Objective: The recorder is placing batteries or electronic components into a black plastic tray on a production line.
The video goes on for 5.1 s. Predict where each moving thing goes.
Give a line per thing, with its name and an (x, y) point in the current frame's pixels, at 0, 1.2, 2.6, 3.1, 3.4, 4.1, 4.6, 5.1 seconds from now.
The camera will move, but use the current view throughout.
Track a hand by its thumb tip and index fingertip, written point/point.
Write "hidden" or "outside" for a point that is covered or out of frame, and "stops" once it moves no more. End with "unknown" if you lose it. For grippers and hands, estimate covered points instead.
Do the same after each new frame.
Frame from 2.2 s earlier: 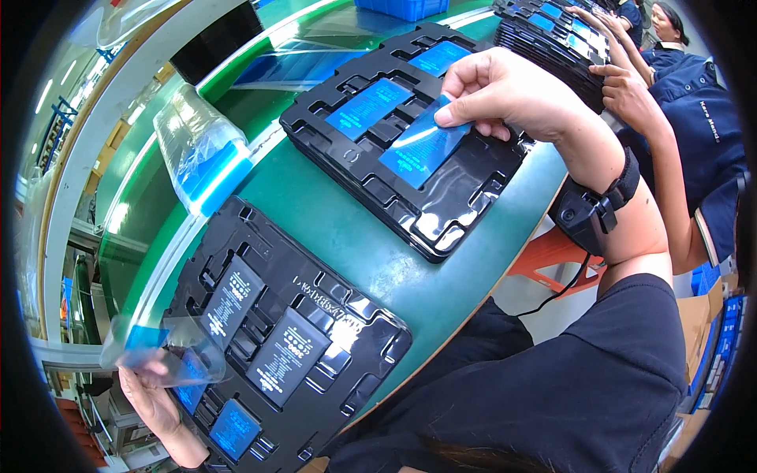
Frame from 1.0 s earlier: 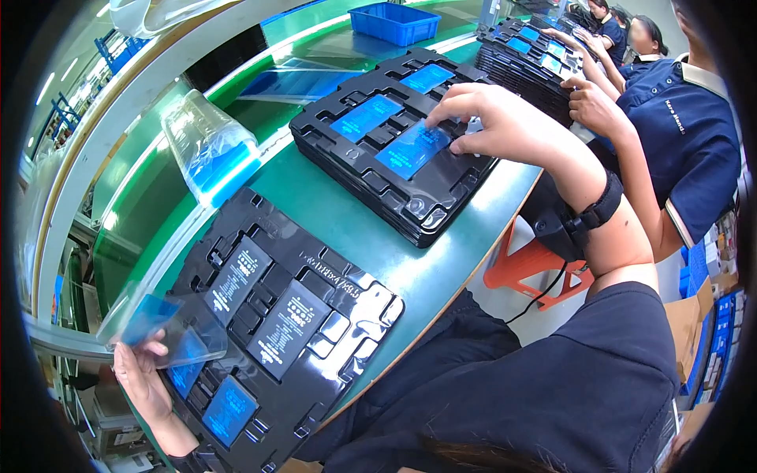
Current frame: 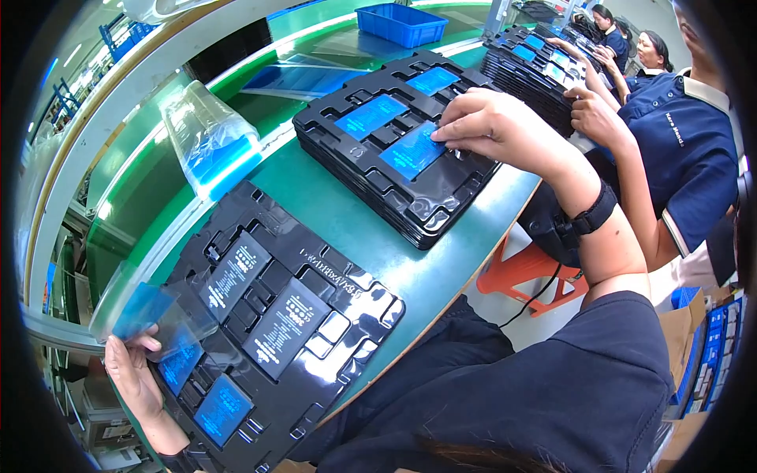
blue protective film: (415, 150) (436, 104) (416, 156) (414, 159) (415, 161) (415, 150) stops
blue protective film: (142, 311) (129, 314) (137, 327) (138, 323) (143, 319) (122, 283) (119, 298) (121, 289)
clear plastic backing sheet: (177, 325) (165, 326) (169, 339) (170, 336) (171, 334) (163, 302) (162, 326) (169, 317)
left hand: (111, 338)/(135, 328) (103, 336)/(120, 318) (107, 344)/(122, 329) (108, 340)/(124, 325) (109, 337)/(129, 326) (98, 313)/(119, 314) (107, 329)/(132, 325) (105, 325)/(122, 309)
right hand: (459, 147)/(442, 135) (462, 81)/(464, 77) (428, 136)/(438, 134) (425, 139)/(434, 136) (431, 143)/(435, 128) (328, 171)/(292, 115) unknown

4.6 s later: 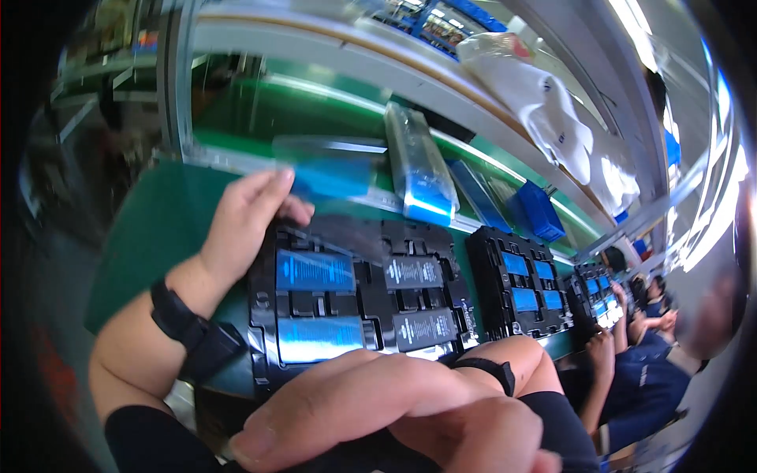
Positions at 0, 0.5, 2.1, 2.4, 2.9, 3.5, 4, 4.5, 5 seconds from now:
blue protective film: (331, 176) (338, 175) (303, 157) (292, 161) (298, 168) (284, 160) (316, 170) (302, 160) (290, 159)
clear plastic backing sheet: (341, 234) (343, 234) (305, 219) (303, 221) (312, 226) (300, 221) (325, 226) (316, 211) (298, 213)
left hand: (287, 171)/(297, 196) (289, 166)/(302, 177) (256, 163)/(272, 171) (250, 168)/(266, 174) (261, 170)/(270, 189) (254, 173)/(258, 168) (280, 183)/(285, 180) (278, 182)/(280, 185) (270, 177)/(268, 179)
right hand: outside (396, 441)/(309, 413) (250, 391)/(240, 353) (248, 413)/(230, 377) (250, 400)/(231, 377) (252, 401)/(233, 380) (269, 418)/(237, 384) (293, 415)/(256, 372) unknown

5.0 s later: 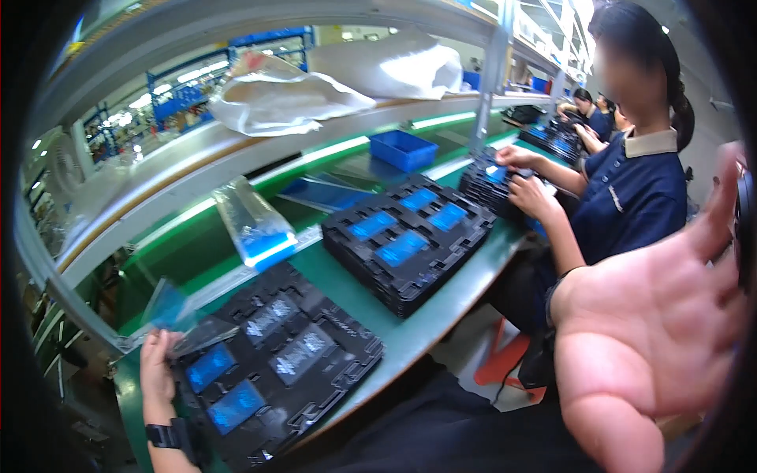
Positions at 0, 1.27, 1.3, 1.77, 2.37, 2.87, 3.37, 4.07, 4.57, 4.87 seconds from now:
blue protective film: (167, 307) (158, 316) (160, 316) (172, 316) (165, 306) (169, 318) (169, 311) (175, 308) (170, 305) (135, 332)
clear plastic backing sheet: (201, 335) (192, 344) (193, 343) hidden hidden hidden (202, 336) (211, 331) (203, 326) (177, 343)
left hand: (165, 329)/(167, 330) (155, 337)/(158, 337) (157, 334)/(160, 334) (165, 340)/(169, 337) (161, 334)/(168, 332) (164, 342)/(168, 338) (163, 334)/(169, 335) (168, 332)/(174, 332) (169, 331)/(171, 331) (144, 363)/(145, 360)

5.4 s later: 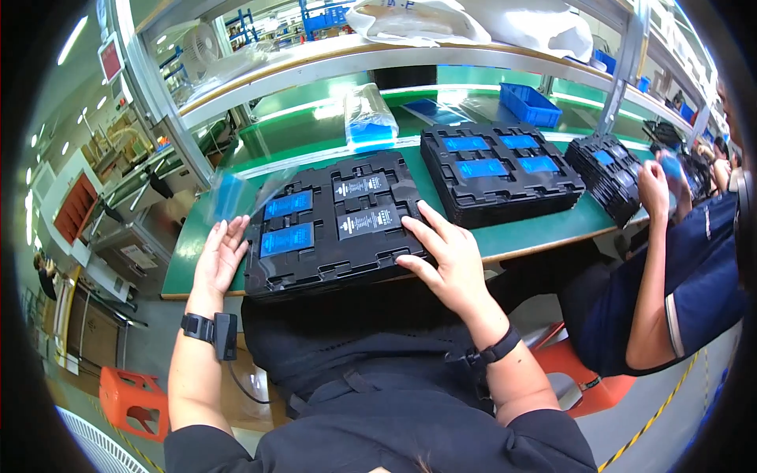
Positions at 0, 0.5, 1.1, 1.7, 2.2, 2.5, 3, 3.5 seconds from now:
blue protective film: (226, 197) (198, 159) (227, 122) (257, 148) (244, 159) (236, 173) (221, 168) (266, 124)
clear plastic backing sheet: (267, 192) (242, 173) (266, 168) (285, 165) (273, 171) (274, 166) (277, 158) (280, 151)
left hand: (221, 223)/(229, 220) (188, 184)/(192, 184) (213, 143)/(221, 143) (244, 168)/(249, 168) (237, 181)/(240, 183) (228, 197)/(234, 195) (217, 192)/(222, 189) (247, 143)/(255, 141)
right hand: (401, 262)/(411, 221) (402, 259)/(417, 220) (438, 252)/(441, 212) (720, 247)/(698, 127) (709, 358)/(718, 109) (479, 243)/(485, 226) (444, 276)/(462, 242) (454, 271)/(470, 245)

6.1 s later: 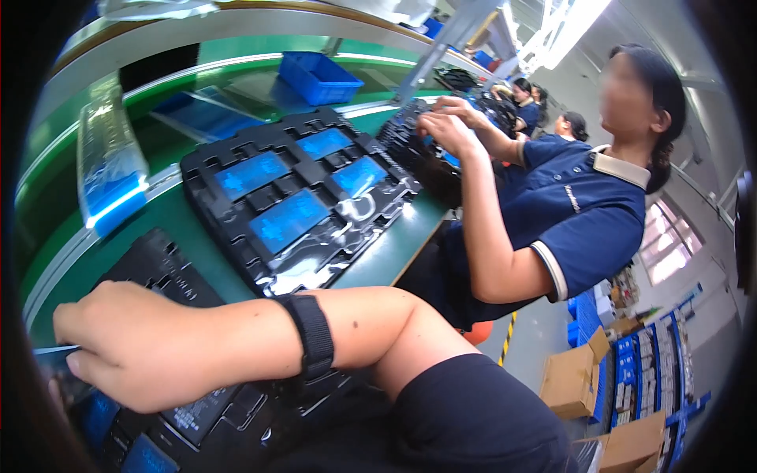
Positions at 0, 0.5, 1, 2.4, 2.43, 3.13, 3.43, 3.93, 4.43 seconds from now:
blue protective film: (53, 352) (70, 343) (61, 254) (196, 184) (200, 183) (258, 287) (242, 333) (332, 268) (329, 264)
clear plastic backing sheet: hidden (103, 367) (94, 351) outside outside outside outside hidden hidden
right hand: (89, 368)/(88, 351) (91, 337)/(89, 333) (100, 240)/(81, 229) (309, 189)/(254, 154) (326, 195)/(265, 160) (288, 297)/(278, 266) (283, 370)/(271, 353) (367, 267)/(358, 254) (356, 258)/(347, 248)

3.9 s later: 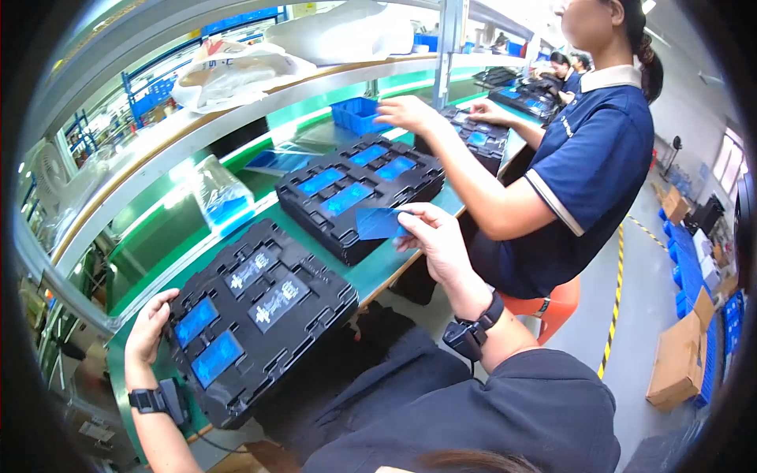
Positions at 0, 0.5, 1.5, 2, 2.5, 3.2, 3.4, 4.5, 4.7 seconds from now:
blue protective film: (380, 223) (381, 224) (377, 225) (360, 226) (372, 218) (349, 262) (266, 250) (259, 246) (254, 250)
left hand: (165, 305)/(174, 290) (168, 307)/(174, 293) (164, 300)/(168, 285) (149, 363)/(149, 351) (149, 377)/(147, 366) (151, 282)/(161, 275) (166, 296)/(177, 291) (176, 304)/(182, 292) (178, 304)/(183, 293)
right hand: (402, 218)/(399, 213) (398, 217)/(393, 213) (390, 219)/(386, 217) (378, 217)/(373, 215) (375, 221)/(368, 220) (362, 241)/(353, 241) (283, 221)/(276, 221) (259, 226)/(266, 227) (254, 231)/(261, 231)

